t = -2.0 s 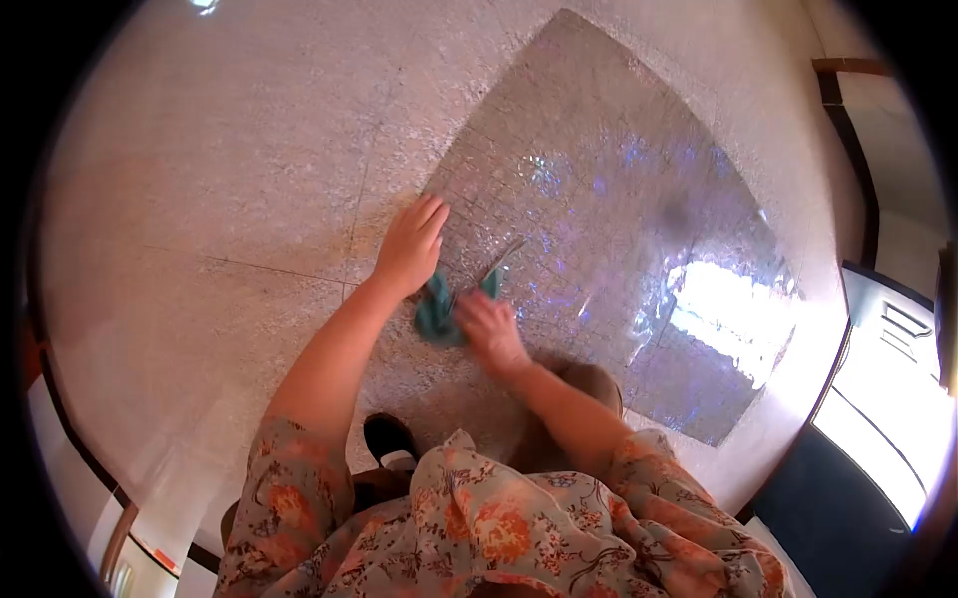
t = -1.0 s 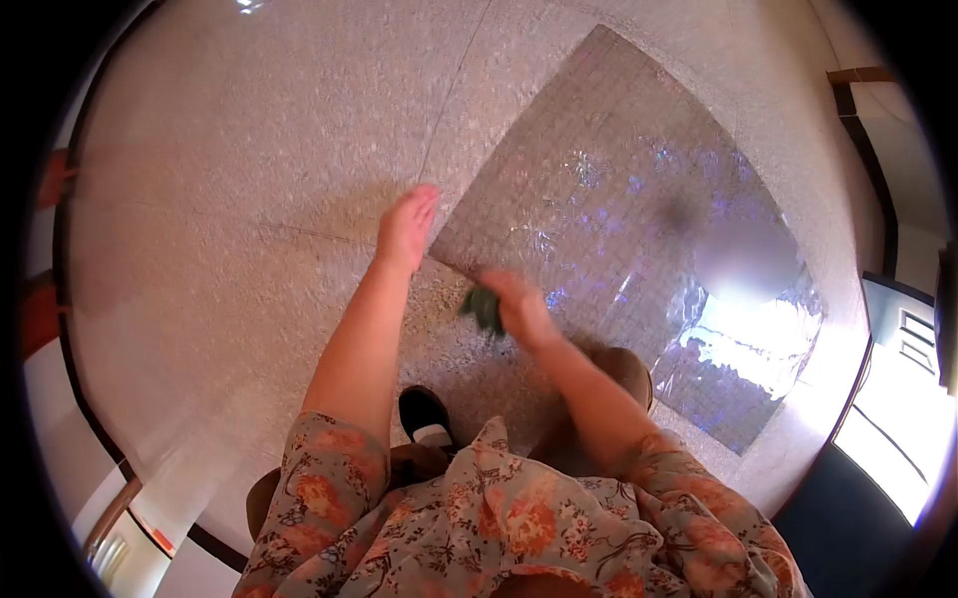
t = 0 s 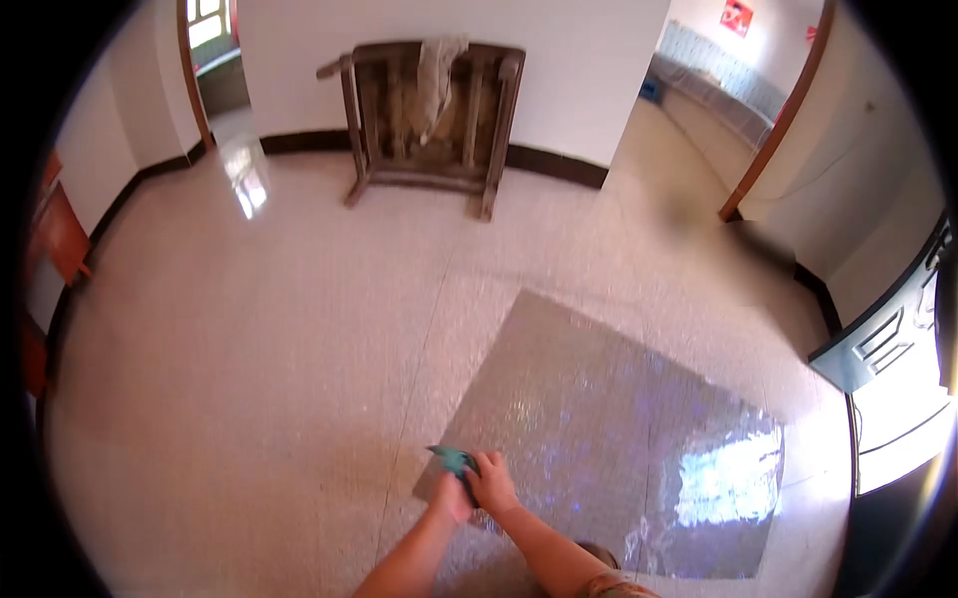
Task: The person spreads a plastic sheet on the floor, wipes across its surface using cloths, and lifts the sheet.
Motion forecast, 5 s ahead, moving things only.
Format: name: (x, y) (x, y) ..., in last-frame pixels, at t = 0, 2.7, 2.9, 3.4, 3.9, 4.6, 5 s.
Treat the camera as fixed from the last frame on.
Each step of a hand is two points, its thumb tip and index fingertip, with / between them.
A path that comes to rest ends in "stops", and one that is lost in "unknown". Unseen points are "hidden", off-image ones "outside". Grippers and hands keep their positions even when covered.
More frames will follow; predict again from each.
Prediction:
green cloth: (458, 466) (561, 415) (542, 280) (512, 40) (506, 75) (505, 58) (505, 58)
gray towel: (437, 82) (437, 82) (437, 82) (437, 82) (437, 82) (439, 77) (544, 123)
left hand: (456, 456)/(481, 455) (465, 351)/(452, 324) unknown
right hand: (465, 471)/(470, 454) (564, 411)/(562, 405) (564, 273)/(564, 271) (544, 20)/(539, 13) (499, 54)/(500, 53) (430, 55)/(431, 56) (545, 61)/(533, 60)

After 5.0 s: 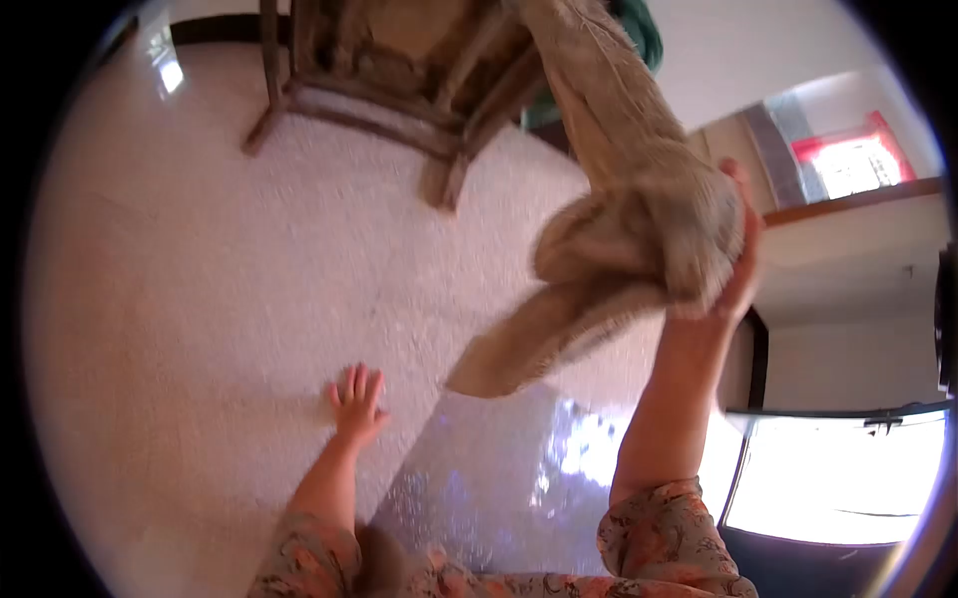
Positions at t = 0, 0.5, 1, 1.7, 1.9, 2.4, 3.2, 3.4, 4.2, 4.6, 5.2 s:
gray towel: (629, 224) (568, 490) (523, 449) (614, 499) (576, 425) (645, 492) (647, 506) (629, 537) (638, 557) (600, 553) (633, 542)
left hand: (387, 416)/(380, 377) (385, 415)/(380, 371) (373, 408)/(375, 366) (517, 436)/(530, 414) (513, 433)/(525, 411) (515, 434)/(527, 413) (592, 440)/(605, 424) stops
right hand: (758, 203)/(731, 159) (596, 482)/(602, 459) (482, 445)/(506, 420) (604, 483)/(616, 485) (550, 452)/(572, 435) (640, 485)/(648, 489) (649, 499)/(657, 504) (629, 519)/(638, 529) (644, 546)/(646, 555) (592, 543)/(607, 551) (635, 527)/(640, 534)

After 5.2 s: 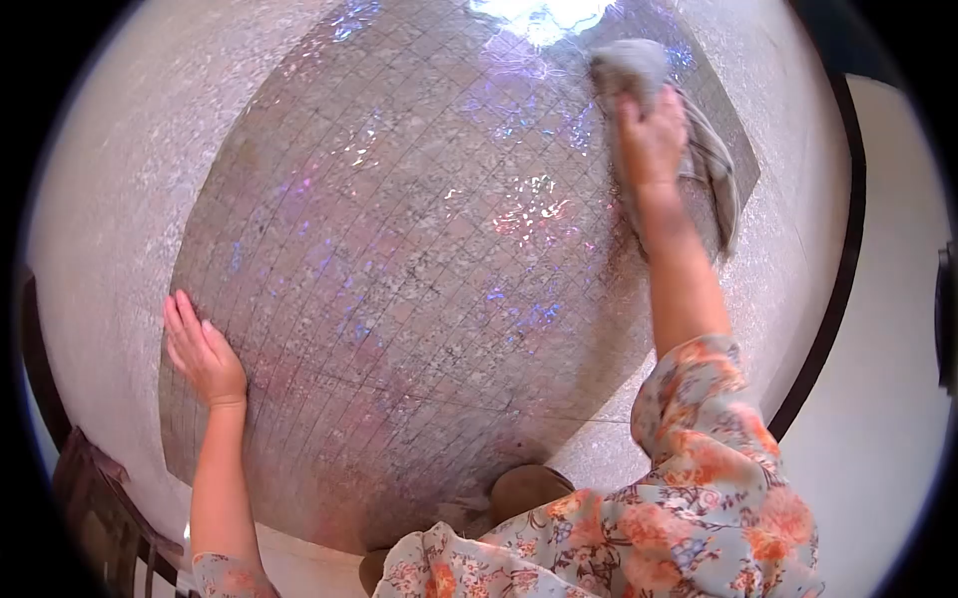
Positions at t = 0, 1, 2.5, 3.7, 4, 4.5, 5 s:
gray towel: (666, 135) (329, 318) (343, 174) (218, 292) (273, 492) (242, 388) (284, 387)
left hand: (205, 323)/(179, 292) (208, 322)/(181, 294) (206, 326)/(176, 298) (260, 502)/(235, 499) (266, 498)/(239, 497) (262, 501)/(235, 498) (259, 505)/(236, 507)
right hand: (623, 99)/(662, 90) (358, 312)/(364, 236) (404, 86)/(404, 51) (236, 293)/(217, 265) (301, 494)/(279, 488) (216, 359)/(184, 324) (205, 359)/(175, 331)

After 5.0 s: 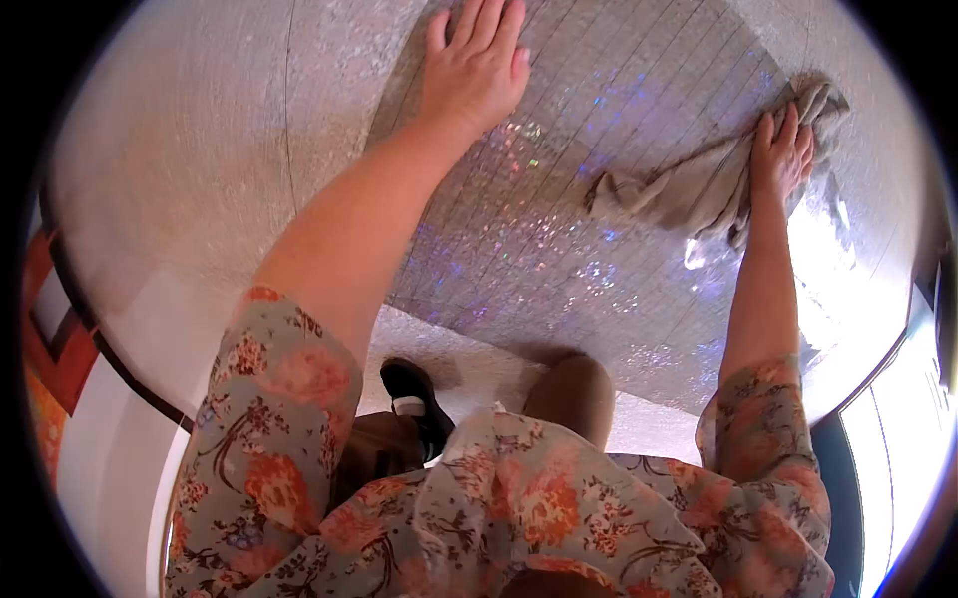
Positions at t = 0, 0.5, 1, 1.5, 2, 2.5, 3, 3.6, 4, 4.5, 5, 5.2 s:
translucent floral plastic sheet: (606, 187) (606, 187) (606, 187) (606, 187) (606, 187) (606, 187) (606, 187) (643, 174) (650, 177) (708, 155) (708, 156) (708, 167)
gray towel: (718, 179) (464, 171) (523, 302) (671, 370) (615, 375) (615, 356) (601, 400) (610, 413) (613, 439) (616, 419) (621, 435) (643, 485)
left hand: (524, 53)/(517, 5) (398, 177)/(395, 145) (379, 227)/(338, 186) (391, 228)/(349, 195) unknown
right hand: (759, 108)/(789, 99) (403, 223)/(406, 178) (516, 327)/(497, 314) (685, 381)/(706, 372) (605, 385)/(615, 387) (622, 375)/(628, 379) (611, 407)/(615, 392) (629, 422)/(626, 411) (618, 441)/(612, 437) (614, 416)/(626, 399) (635, 429)/(639, 425) (653, 454)/(657, 446)

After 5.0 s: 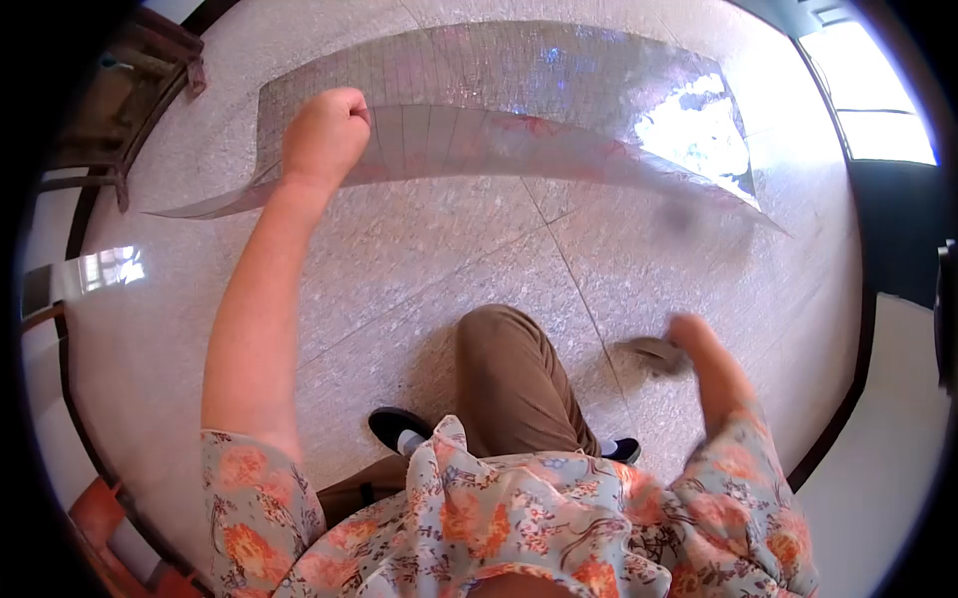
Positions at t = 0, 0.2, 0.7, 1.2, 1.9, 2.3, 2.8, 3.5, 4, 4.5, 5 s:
translucent floral plastic sheet: (494, 120) (503, 121) (489, 128) (490, 134) outside (306, 34) (301, 108) (336, 155) (369, 131) (380, 136) (376, 135)
gray towel: (656, 356) (727, 375) (636, 245) (663, 222) hidden (858, 111) outside (512, 115) (435, 124) (344, 193) (447, 156)
left hand: (358, 121)/(362, 125) (368, 129)/(373, 133) (368, 211)/(376, 211) (319, 275)/(328, 267) unknown
right hand: (664, 338)/(667, 333) (701, 337)/(701, 331) (691, 212)/(672, 215) (712, 188)/(703, 180) unknown

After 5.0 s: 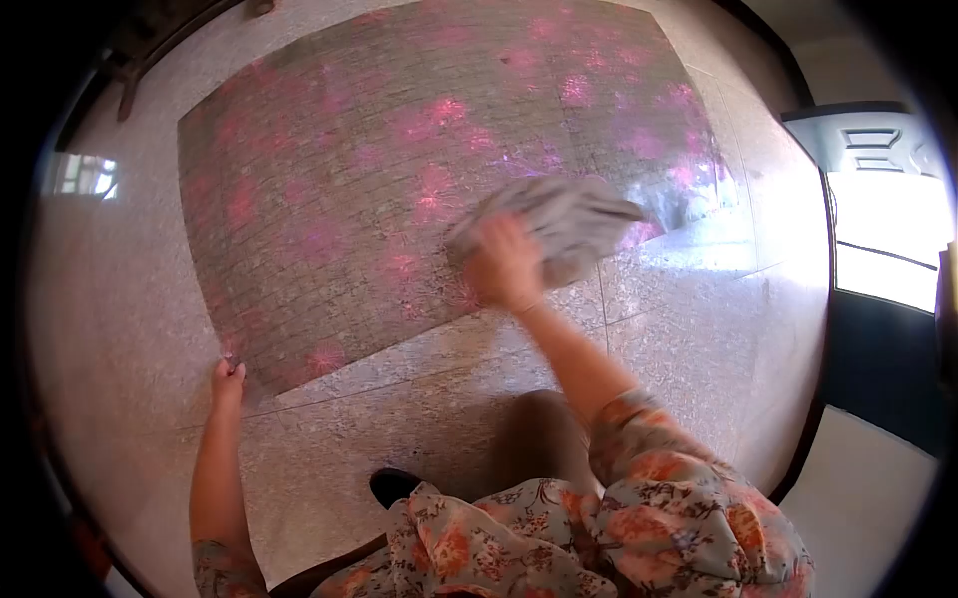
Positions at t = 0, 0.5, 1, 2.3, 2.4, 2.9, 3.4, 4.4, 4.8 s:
gray towel: (546, 232) (595, 222) (481, 268) (419, 178) (473, 142) (541, 110) (551, 91) (552, 85) (559, 89)
left hand: (242, 363)/(237, 372) (241, 363)/(236, 373) (241, 365)/(238, 370) (242, 367)/(235, 367) (236, 339)/(221, 330) unknown
right hand: (480, 257)/(481, 238) (574, 247)/(576, 224) (453, 333)/(430, 312) (403, 234)/(391, 201) (451, 168)/(452, 136) (504, 114)/(501, 93) (512, 90)/(508, 74) (510, 83)/(507, 66) (526, 90)/(526, 77)

